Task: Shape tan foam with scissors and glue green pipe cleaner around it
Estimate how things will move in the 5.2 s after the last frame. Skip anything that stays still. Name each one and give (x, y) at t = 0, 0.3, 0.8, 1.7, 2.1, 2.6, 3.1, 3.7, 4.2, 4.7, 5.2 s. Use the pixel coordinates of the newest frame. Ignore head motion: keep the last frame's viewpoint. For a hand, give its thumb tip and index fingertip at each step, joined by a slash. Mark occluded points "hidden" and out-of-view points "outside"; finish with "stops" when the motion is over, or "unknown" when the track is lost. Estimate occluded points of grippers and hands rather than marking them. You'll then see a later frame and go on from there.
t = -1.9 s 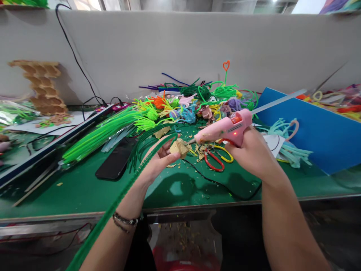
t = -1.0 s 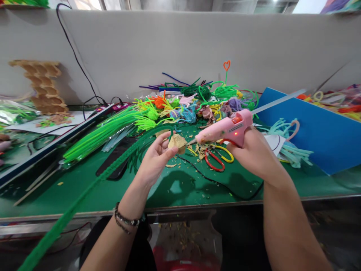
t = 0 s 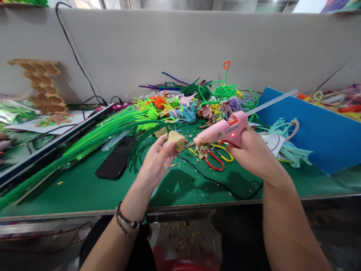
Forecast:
tan foam piece: (177, 141) (176, 140) (175, 139) (170, 140) (172, 140) (173, 141) (176, 146) (183, 150) (199, 127) (181, 138) (179, 139)
dark green pipe cleaner: (79, 151) (79, 145) (80, 141) (194, 192) (204, 167) (199, 161) (194, 156) (198, 156) (210, 130) (191, 152) (189, 154)
left hand: (175, 141)/(176, 134) (175, 139)/(178, 133) (175, 138)/(178, 134) (178, 144)/(165, 129) (179, 146)/(164, 125) (180, 151)/(166, 132) (184, 154)/(172, 135) (190, 158)/(183, 139) (163, 133)/(184, 143) stops
right hand: (231, 144)/(222, 135) (230, 145)/(220, 136) (228, 146)/(221, 141) (228, 140)/(226, 135) (230, 138)/(235, 141) (204, 155)/(204, 148) (200, 158)/(201, 163) (206, 149)/(207, 154) (217, 134)/(214, 137) (204, 153)/(192, 162) (198, 157)/(189, 163)

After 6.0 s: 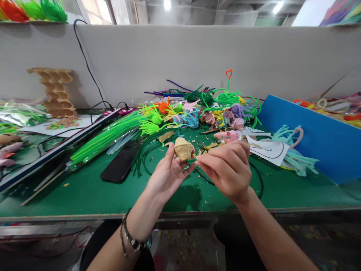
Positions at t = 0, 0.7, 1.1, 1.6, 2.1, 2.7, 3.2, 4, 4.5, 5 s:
tan foam piece: (183, 150) (192, 155) (195, 158) (199, 164) (199, 172) (201, 178) (202, 182) (203, 186) (210, 197) (206, 196)
dark green pipe cleaner: (193, 159) (204, 157) (207, 158) (210, 161) (210, 166) (209, 169) (209, 171) (210, 175) (217, 179) (214, 181)
left hand: (173, 141)/(187, 146) (187, 149)/(192, 147) (190, 152)/(191, 143) (196, 160)/(196, 147) (199, 170)/(196, 148) (201, 177)/(198, 152) (202, 185)/(198, 152) (205, 189)/(197, 153) (213, 203)/(206, 160) (214, 204)/(205, 161)
right hand: (199, 158)/(199, 163) (210, 152)/(208, 149) (214, 149)/(212, 150) (213, 152)/(213, 152) (212, 159)/(214, 160) (212, 161)/(215, 160) (211, 165)/(215, 162) (210, 171)/(215, 165) (214, 187)/(213, 173) (211, 189)/(209, 176)

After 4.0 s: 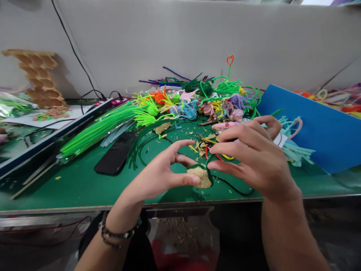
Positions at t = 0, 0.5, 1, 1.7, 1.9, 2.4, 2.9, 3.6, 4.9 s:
tan foam piece: (201, 178) (208, 188) (203, 187) (204, 191) (204, 184) (205, 176) (200, 159) (202, 169) (197, 158)
dark green pipe cleaner: (208, 166) (215, 170) (212, 172) (211, 174) (209, 162) (211, 146) (201, 139) (199, 146) (201, 150)
left hand: (202, 181)/(195, 144) (211, 194)/(204, 151) (211, 195)/(203, 152) (208, 198)/(204, 148) (207, 188)/(200, 136) (207, 180)/(202, 133) (199, 158)/(187, 124) (200, 169)/(195, 125) (199, 161)/(193, 146)
right hand: (208, 162)/(213, 155) (212, 178)/(211, 164) (208, 180)/(207, 167) (207, 182)/(205, 172) (207, 161)/(206, 148) (210, 141)/(212, 141) (207, 149)/(205, 141) (207, 160)/(205, 155) (215, 148)/(204, 141)

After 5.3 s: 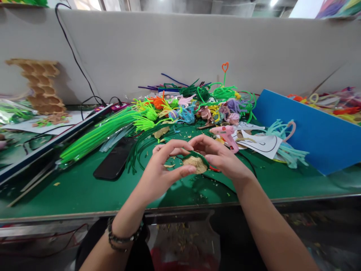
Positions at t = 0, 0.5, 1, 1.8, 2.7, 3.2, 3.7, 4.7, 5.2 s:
tan foam piece: (195, 164) (195, 165) (195, 166) (192, 155) (191, 153) (191, 155) (182, 154) (188, 154) (185, 152)
dark green pipe cleaner: (199, 156) (199, 156) (199, 157) (198, 147) (197, 145) (197, 147) (189, 150) (194, 151) (193, 150)
left hand: (197, 168)/(191, 152) (197, 168)/(192, 153) (200, 169)/(193, 154) (188, 150)/(184, 142) (188, 149)/(181, 141) (187, 150)/(183, 142) (180, 147)/(177, 145) (187, 152)/(182, 145) (183, 147)/(178, 144)
right hand: (200, 158)/(190, 150) (202, 164)/(192, 150) (200, 164)/(192, 150) (202, 163)/(196, 145) (210, 147)/(218, 139) (214, 134)/(216, 145) (199, 140)/(205, 146) (196, 156)/(201, 158) (198, 152)/(197, 159)

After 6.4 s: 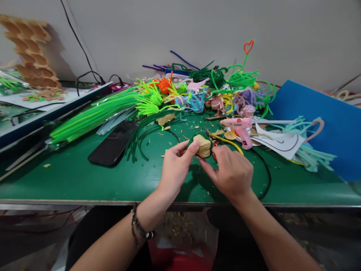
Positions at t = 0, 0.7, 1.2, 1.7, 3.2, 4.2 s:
tan foam piece: (202, 146) (204, 147) (204, 147) (201, 145) (200, 144) (214, 154)
left hand: (201, 140)/(201, 144) (202, 144)/(204, 148) (205, 144)/(207, 149) (198, 141)/(205, 142) (196, 138)/(202, 142) (214, 152)/(207, 141)
right hand: (199, 155)/(210, 159) (199, 153)/(212, 160) (198, 153)/(213, 162) (200, 155)/(210, 148) (205, 155)/(208, 146) (199, 164)/(215, 142)

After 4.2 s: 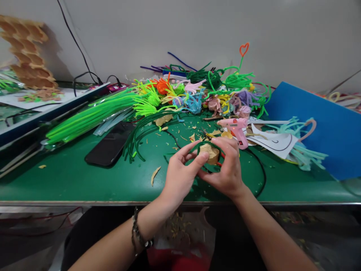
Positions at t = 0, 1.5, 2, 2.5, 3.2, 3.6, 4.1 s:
tan foam piece: (209, 154) (194, 160) (194, 164) (194, 165) (194, 167) (194, 163) (194, 163)
dark green pipe cleaner: (208, 143) (205, 153) (206, 163) (207, 165) (207, 166) (206, 162) (206, 163)
left hand: (209, 151)/(203, 140) (202, 151)/(194, 140) (203, 157)/(196, 144) (203, 157)/(196, 145) (204, 161)/(197, 146) (200, 156)/(193, 142) (201, 159)/(194, 143)
right hand: (195, 164)/(210, 141) (198, 170)/(202, 147) (198, 173)/(198, 156) (198, 173)/(199, 159) (200, 172)/(200, 161) (200, 170)/(202, 158) (201, 169)/(203, 159)

